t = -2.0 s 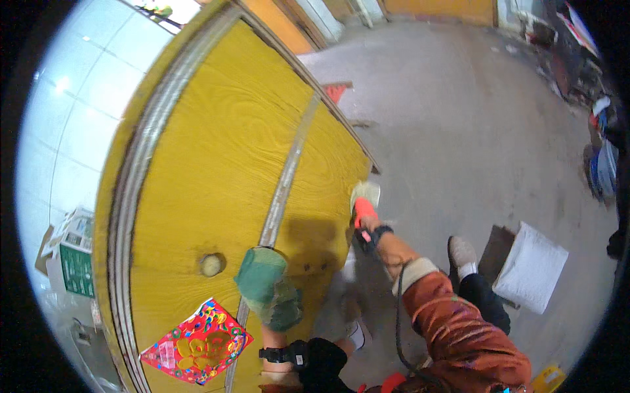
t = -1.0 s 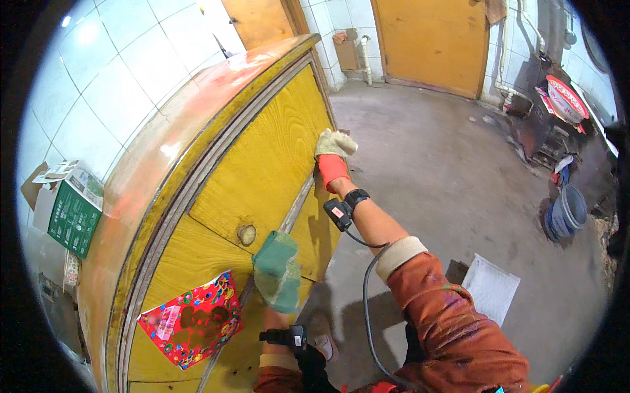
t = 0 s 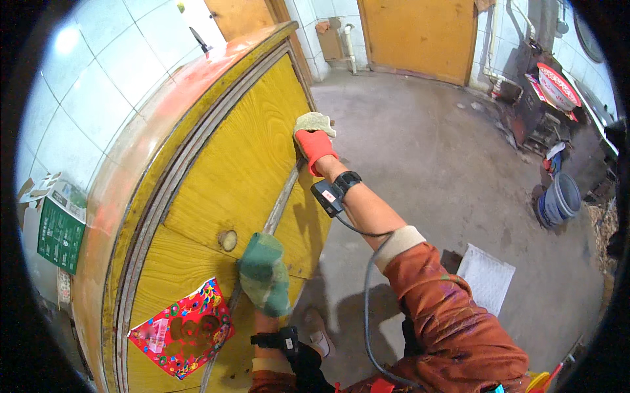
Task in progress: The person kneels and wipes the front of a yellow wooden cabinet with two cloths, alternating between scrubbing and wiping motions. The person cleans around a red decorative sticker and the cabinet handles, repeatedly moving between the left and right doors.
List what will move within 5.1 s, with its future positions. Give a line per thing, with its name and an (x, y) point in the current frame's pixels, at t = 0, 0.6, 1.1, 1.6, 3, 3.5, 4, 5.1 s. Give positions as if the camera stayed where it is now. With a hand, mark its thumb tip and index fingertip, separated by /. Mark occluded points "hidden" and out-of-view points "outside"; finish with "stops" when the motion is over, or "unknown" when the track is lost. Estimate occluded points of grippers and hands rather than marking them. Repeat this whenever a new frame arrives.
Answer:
green cloth: (264, 273) (263, 273) (265, 272) (271, 270) (242, 274) (263, 290) (193, 392) outside
beige cloth: (314, 125) (314, 129) (312, 129) (270, 123) (347, 243) (338, 254) (344, 256) (369, 308)
left hand: (277, 301)/(274, 292) (270, 296)/(269, 290) (275, 303)/(273, 297) (280, 283)/(280, 271) (236, 272)/(232, 259) (266, 313)/(267, 302) outside/(172, 389) outside
right hand: (298, 132)/(298, 135) (301, 136)/(303, 139) (293, 146)/(298, 147) (261, 152)/(261, 137) (351, 242)/(345, 233) (343, 248)/(336, 236) (346, 247)/(341, 241) (372, 295)/(364, 295)

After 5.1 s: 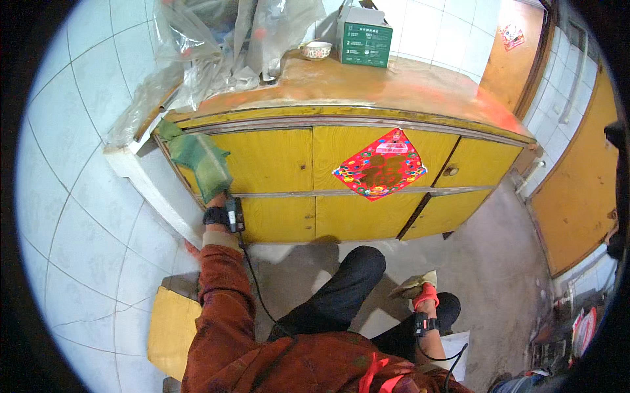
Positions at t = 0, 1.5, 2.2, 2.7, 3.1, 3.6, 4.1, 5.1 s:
green cloth: (200, 159) (243, 207) (295, 219) (225, 218) (243, 239) (290, 227) (311, 226) (303, 234)
beige cloth: (413, 285) (391, 287) (380, 287) (384, 296) (377, 289) (364, 281) (362, 247) (341, 244)
left hand: (213, 174)/(212, 168) (265, 200)/(260, 195) (290, 226)/(287, 221) (243, 221)/(243, 222) (255, 245)/(255, 248) (280, 239)/(281, 242) (294, 234)/(302, 238) (294, 237)/(302, 246)
right hand: (426, 279)/(421, 275) (398, 277)/(391, 276) (394, 272)/(382, 275) (393, 286)/(385, 285) (382, 278)/(373, 280) (366, 275)/(359, 277) (372, 240)/(367, 239) (352, 238)/(349, 236)

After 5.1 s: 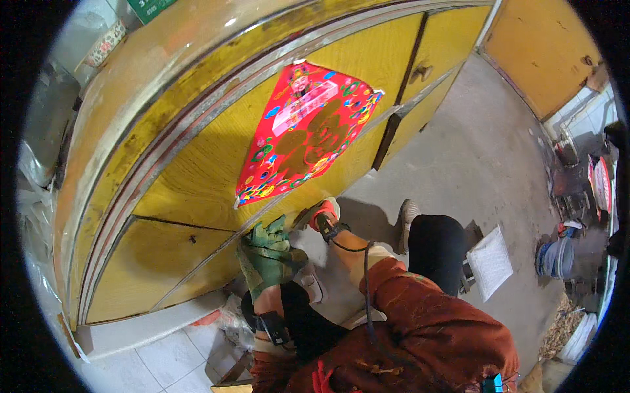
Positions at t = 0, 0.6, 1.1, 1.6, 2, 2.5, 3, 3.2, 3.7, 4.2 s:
green cloth: (269, 255) (280, 252) (280, 248) (281, 247) (282, 248) (280, 247) (281, 258) (274, 259) (266, 262) (276, 258)
beige cloth: (315, 210) (331, 170) (339, 189) (345, 186) (374, 133) (373, 163) (358, 180) (336, 182) (308, 203) (289, 202)
left hand: (263, 270)/(278, 267) (273, 221)/(291, 219) (268, 217)/(291, 213) (266, 225)/(283, 220) (270, 218)/(287, 214) (271, 216)/(295, 216) (264, 230)/(287, 225) (257, 239)/(273, 229) (245, 240)/(262, 231) (295, 250)/(267, 228)
right hand: (321, 196)/(317, 196) (338, 154)/(332, 155) (345, 179)/(335, 184) (340, 199)/(334, 199) (367, 126)/(358, 123) (366, 156)/(361, 152) (352, 172)/(346, 172) (331, 167)/(323, 167) (306, 190)/(295, 190) (275, 242)/(267, 222)

